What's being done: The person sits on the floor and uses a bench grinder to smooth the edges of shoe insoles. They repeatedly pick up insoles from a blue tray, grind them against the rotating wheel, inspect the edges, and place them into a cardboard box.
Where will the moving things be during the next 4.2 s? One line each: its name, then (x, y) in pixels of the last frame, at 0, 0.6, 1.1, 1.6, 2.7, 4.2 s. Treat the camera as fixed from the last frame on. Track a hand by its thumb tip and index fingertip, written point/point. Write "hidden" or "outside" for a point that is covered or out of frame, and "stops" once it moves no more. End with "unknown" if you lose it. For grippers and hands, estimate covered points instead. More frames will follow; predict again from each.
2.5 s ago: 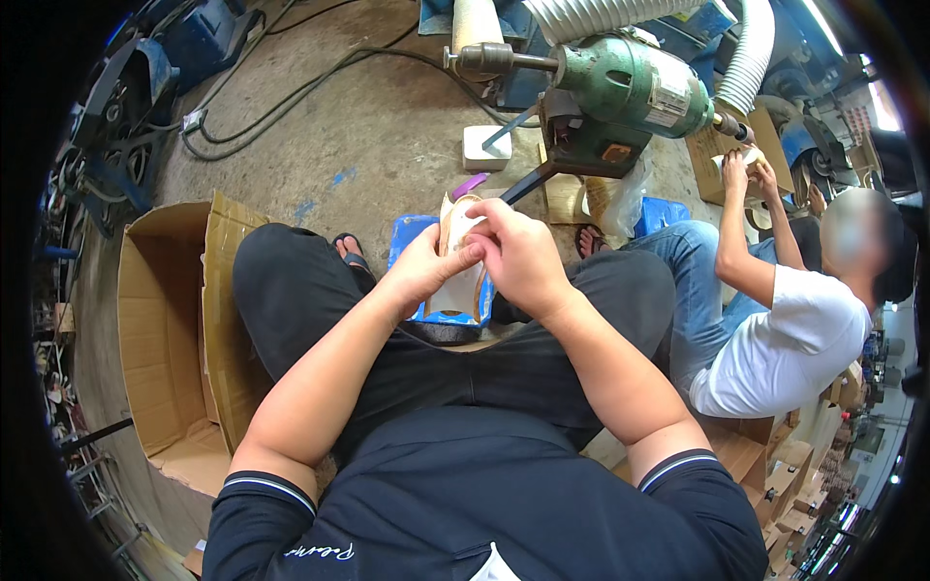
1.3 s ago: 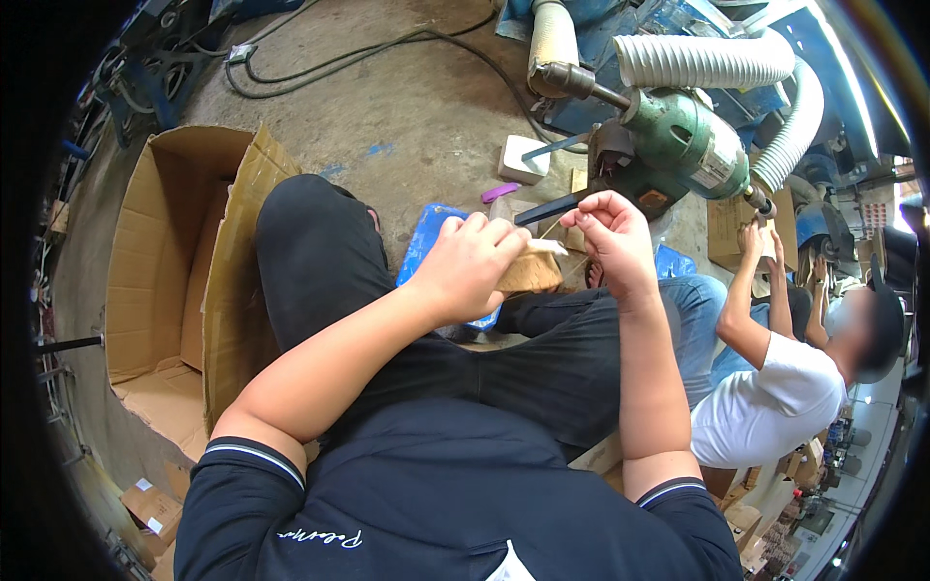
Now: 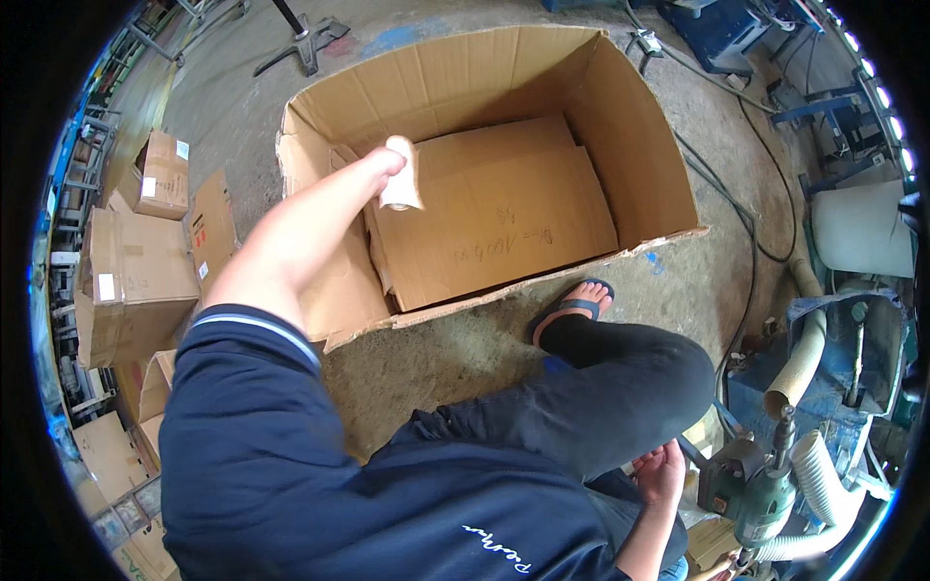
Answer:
cork-edged white wedge insole bundle: (401, 174) (371, 178) (360, 173) (370, 192) hidden hidden
cork-edged white wedge insole: hidden hidden hidden hidden (561, 500) (620, 395)
left hand: (405, 156)/(405, 162) (370, 166)/(352, 170) (379, 181)/(347, 178) (380, 148)/(379, 144) (653, 373)/(665, 359) (681, 390)/(677, 368)
right hand: (673, 432)/(658, 429) (586, 459)/(584, 447) (574, 475)/(574, 451) (559, 454)/(558, 438) (537, 505)/(558, 512) (607, 390)/(620, 408)

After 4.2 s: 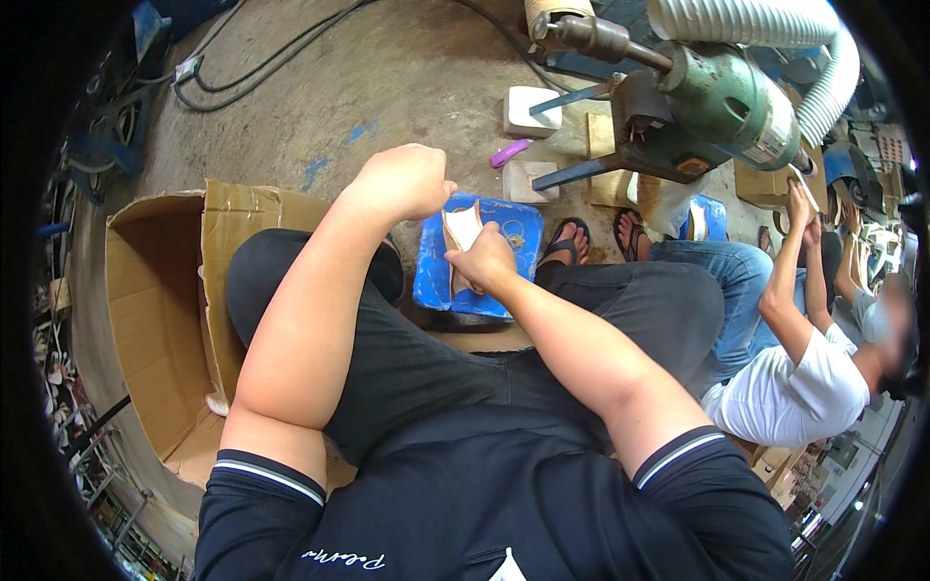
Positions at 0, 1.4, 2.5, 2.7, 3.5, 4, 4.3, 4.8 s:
cork-edged white wedge insole: (464, 241) (538, 168) (514, 122) (526, 127) (537, 102) (528, 93) (523, 82) (510, 65)
perforated white wedge insole with cork edge: hidden (487, 256) (517, 216) stops
left hand: (451, 188)/(426, 181) (503, 266)/(469, 219) (471, 74)/(510, 82) (472, 75)/(519, 77) (474, 50)/(536, 67) (471, 42)/(531, 59) (469, 33)/(526, 46) (470, 20)/(513, 26)
right hand: (448, 256)/(490, 238) (536, 202)/(560, 176) (530, 129)/(516, 98) (548, 138)/(521, 97) (560, 114)/(529, 71) (544, 102)/(526, 58) (541, 89)/(519, 54) (524, 69)/(511, 46)

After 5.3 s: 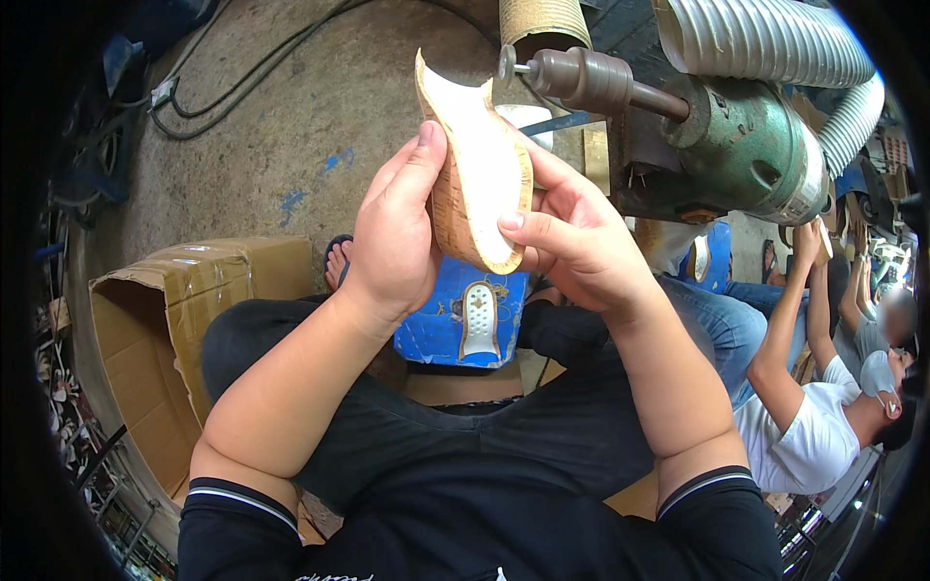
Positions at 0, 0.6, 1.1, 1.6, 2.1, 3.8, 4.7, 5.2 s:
cork-edged white wedge insole: (477, 167) (480, 123) (468, 106) (461, 90) (465, 123) (463, 64) (445, 38) (423, 26)
left hand: (418, 124)/(482, 122) (428, 83)/(493, 94) (417, 69)/(474, 73) (416, 55)/(468, 61) (414, 89)/(471, 101) (413, 28)/(465, 39) (401, 18)/(448, 24) (401, 35)/(432, 23)
right hand: (505, 221)/(490, 129) (510, 168)/(489, 109) (496, 146)/(472, 98) (487, 124)/(465, 88) (500, 213)/(478, 130) (492, 120)/(469, 93) (496, 99)/(464, 81) (498, 102)/(462, 78)

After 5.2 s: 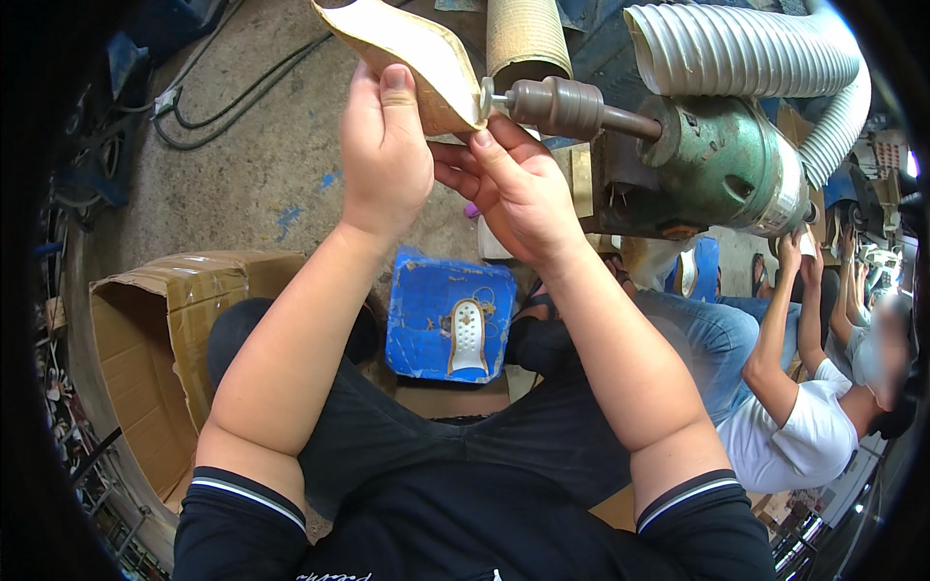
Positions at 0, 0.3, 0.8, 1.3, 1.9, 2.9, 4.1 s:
cork-edged white wedge insole: (411, 58) (415, 87) (409, 86) (395, 77) (388, 74) (400, 91) (418, 207)
left hand: (390, 67)/(420, 54) (401, 94)/(420, 76) (448, 133)/(436, 88) (446, 124)/(441, 86) (443, 122)/(438, 90) (459, 131)/(461, 105) (391, 132)/(448, 140)
right hand: (479, 130)/(447, 106) (469, 153)/(453, 121) (466, 155)/(458, 126) (467, 139)/(458, 115) (464, 131)/(453, 108) (486, 120)/(459, 104) (458, 163)/(447, 134)

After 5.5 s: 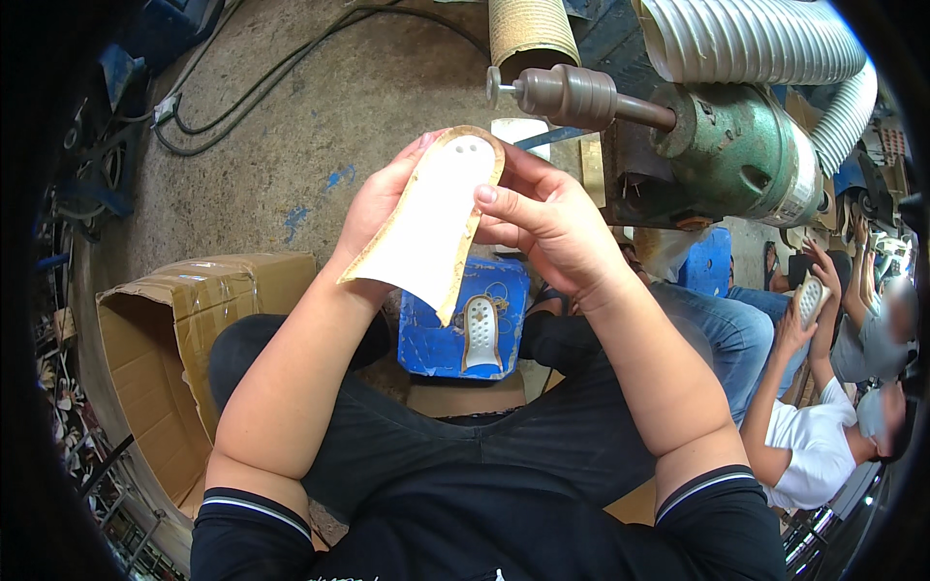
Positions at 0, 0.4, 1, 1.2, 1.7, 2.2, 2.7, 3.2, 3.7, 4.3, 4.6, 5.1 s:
cork-edged white wedge insole: (434, 222) (436, 219) (444, 193) (455, 185) (466, 182) (464, 156) (462, 131) (457, 133) (453, 141) (456, 133) (456, 129) (452, 112)
left hand: (424, 139)/(464, 142) (419, 131)/(471, 147) (412, 114)/(460, 119) (420, 108)/(467, 117) (430, 99)/(473, 99) (427, 84)/(464, 83) (431, 66)/(462, 66) (426, 80)/(459, 83) (411, 113)/(461, 106) (406, 103)/(465, 97) (410, 101)/(469, 97) (406, 90)/(460, 83)
right hand: (481, 189)/(470, 151) (486, 181)/(474, 148) (477, 205)/(478, 153) (486, 196)/(484, 142) (497, 194)/(490, 129) (494, 171)/(486, 120) (493, 147)/(486, 107) (488, 169)/(477, 134) (492, 185)/(484, 148) (513, 184)/(491, 140) (510, 181)/(491, 136) (504, 154)/(486, 121)

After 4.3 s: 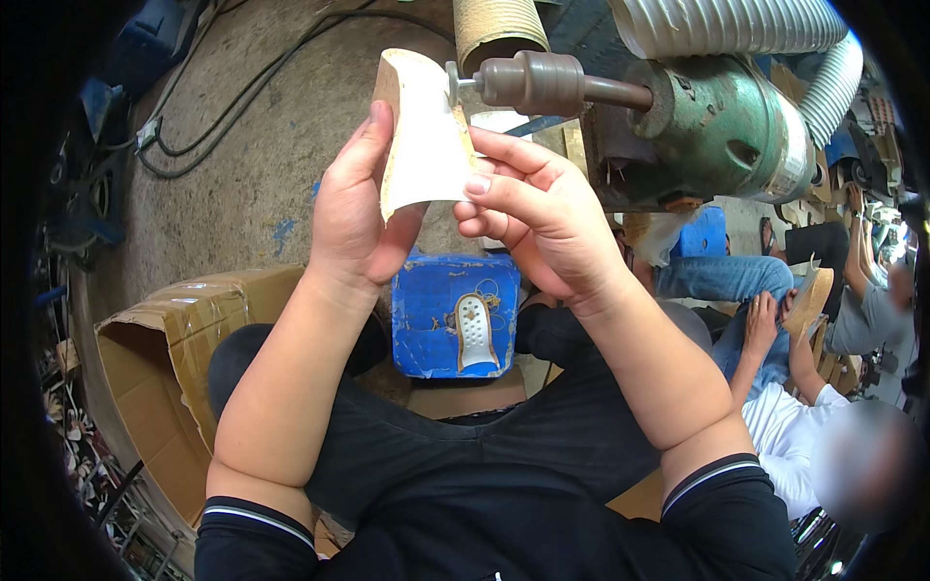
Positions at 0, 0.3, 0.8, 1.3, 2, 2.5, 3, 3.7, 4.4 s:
cork-edged white wedge insole: (421, 134) (421, 130) (416, 112) (411, 99) (427, 150) (424, 125) (411, 130) (423, 113) (416, 95)
left hand: (368, 108)/(429, 96) (372, 107)/(434, 96) (369, 95)/(425, 82) (373, 82)/(421, 73) (376, 115)/(436, 100) (370, 93)/(435, 84) (359, 93)/(416, 82) (375, 67)/(423, 61) (365, 57)/(415, 49)
right hand: (481, 181)/(459, 137) (478, 179)/(459, 133) (471, 151)/(452, 118) (466, 127)/(451, 105) (484, 191)/(462, 150) (483, 164)/(458, 126) (467, 158)/(449, 137) (493, 173)/(462, 147) (485, 149)/(454, 129)

